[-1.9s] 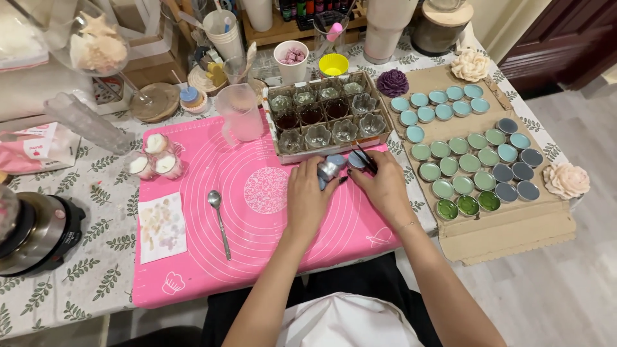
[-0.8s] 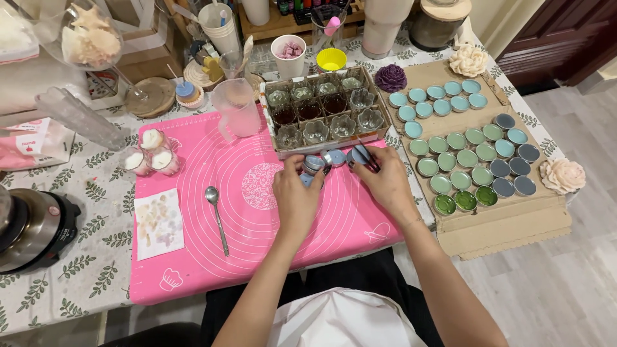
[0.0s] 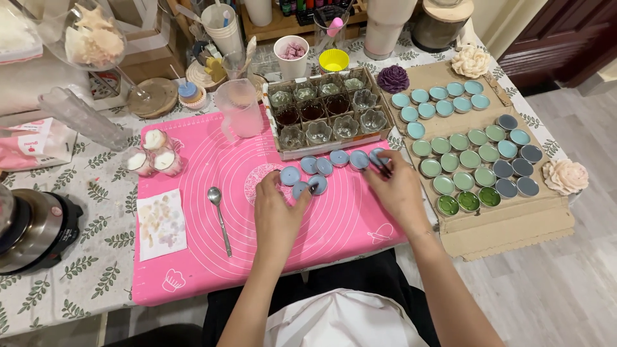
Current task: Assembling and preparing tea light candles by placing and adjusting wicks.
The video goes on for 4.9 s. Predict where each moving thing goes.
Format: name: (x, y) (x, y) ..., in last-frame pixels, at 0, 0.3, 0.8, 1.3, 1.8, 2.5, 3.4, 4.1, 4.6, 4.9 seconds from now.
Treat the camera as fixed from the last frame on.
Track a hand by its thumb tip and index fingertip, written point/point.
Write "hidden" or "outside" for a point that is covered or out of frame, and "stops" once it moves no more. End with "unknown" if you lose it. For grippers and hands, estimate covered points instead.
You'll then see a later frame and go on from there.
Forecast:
black tweezers: (380, 166) (368, 160) (362, 171) (362, 175) (353, 181) (383, 175) (389, 193) (359, 220) (336, 225) (312, 225)
left hand: (305, 190)/(278, 174) (304, 200)/(278, 176) (314, 205)/(295, 174) (330, 187)/(320, 158) (321, 194)/(301, 160) (303, 181)/(286, 159) (355, 195)/(344, 160) (351, 208)/(341, 180) (278, 229)/(257, 197) (147, 243)/(109, 240)
right hand: (365, 172)/(381, 155) (354, 169)/(368, 152) (348, 179)/(361, 159) (350, 180)/(360, 161) (344, 187)/(358, 162) (385, 183)/(385, 168) (389, 196)/(388, 185) (365, 213)/(350, 226) (337, 225)/(329, 214) (314, 230)/(306, 226)

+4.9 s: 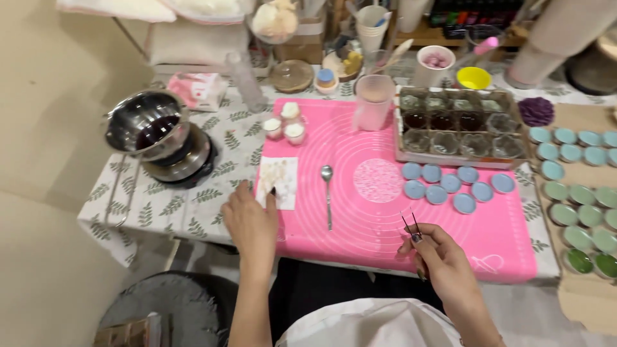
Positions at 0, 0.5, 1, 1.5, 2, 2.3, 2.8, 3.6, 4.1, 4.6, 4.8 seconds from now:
black tweezers: (415, 234) (380, 231) (375, 226) (416, 214) (417, 223) (410, 233) (403, 224) (392, 244) (388, 252) (397, 203) (389, 200)
stained white tissue: (278, 182) (278, 182) (275, 174) (400, 180) (406, 190) (402, 193) (383, 185) (402, 217) (292, 172) (309, 184) (309, 184)
left hand: (269, 196)/(245, 182) (268, 201)/(245, 188) (261, 190)/(253, 180) (374, 201)/(387, 193) (392, 220)/(401, 210) (381, 218)/(386, 206) (372, 211)/(371, 202) (379, 222)/(385, 222) (278, 184)/(284, 175) (267, 191)/(250, 173) (204, 198)/(177, 188)
right hand: (417, 240)/(407, 234) (384, 235)/(381, 226) (381, 237)/(378, 225) (420, 222)/(424, 210) (419, 227)/(420, 218) (408, 233)/(410, 223) (411, 237)/(418, 228) (405, 245)/(397, 258) (399, 262)/(392, 262) (401, 217)/(403, 202) (396, 213)/(395, 198)

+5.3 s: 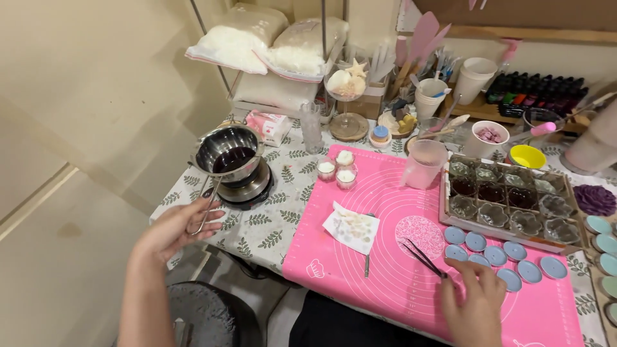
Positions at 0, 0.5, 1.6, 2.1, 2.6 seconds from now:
metal spoon: (367, 260) (367, 260) (380, 249) (389, 245) (439, 195)
steel melting pot with long handle: (227, 152) (236, 154) (321, 155) (339, 154) (343, 139)
left hand: (206, 196)/(216, 207) (220, 200)/(228, 199) (297, 222)/(308, 226) (314, 219)/(324, 229) (325, 208)/(330, 212)
right hand: (446, 282)/(448, 261) (502, 285)/(503, 275) (380, 275)/(381, 266) (402, 272)/(404, 265) (470, 215)/(463, 207)

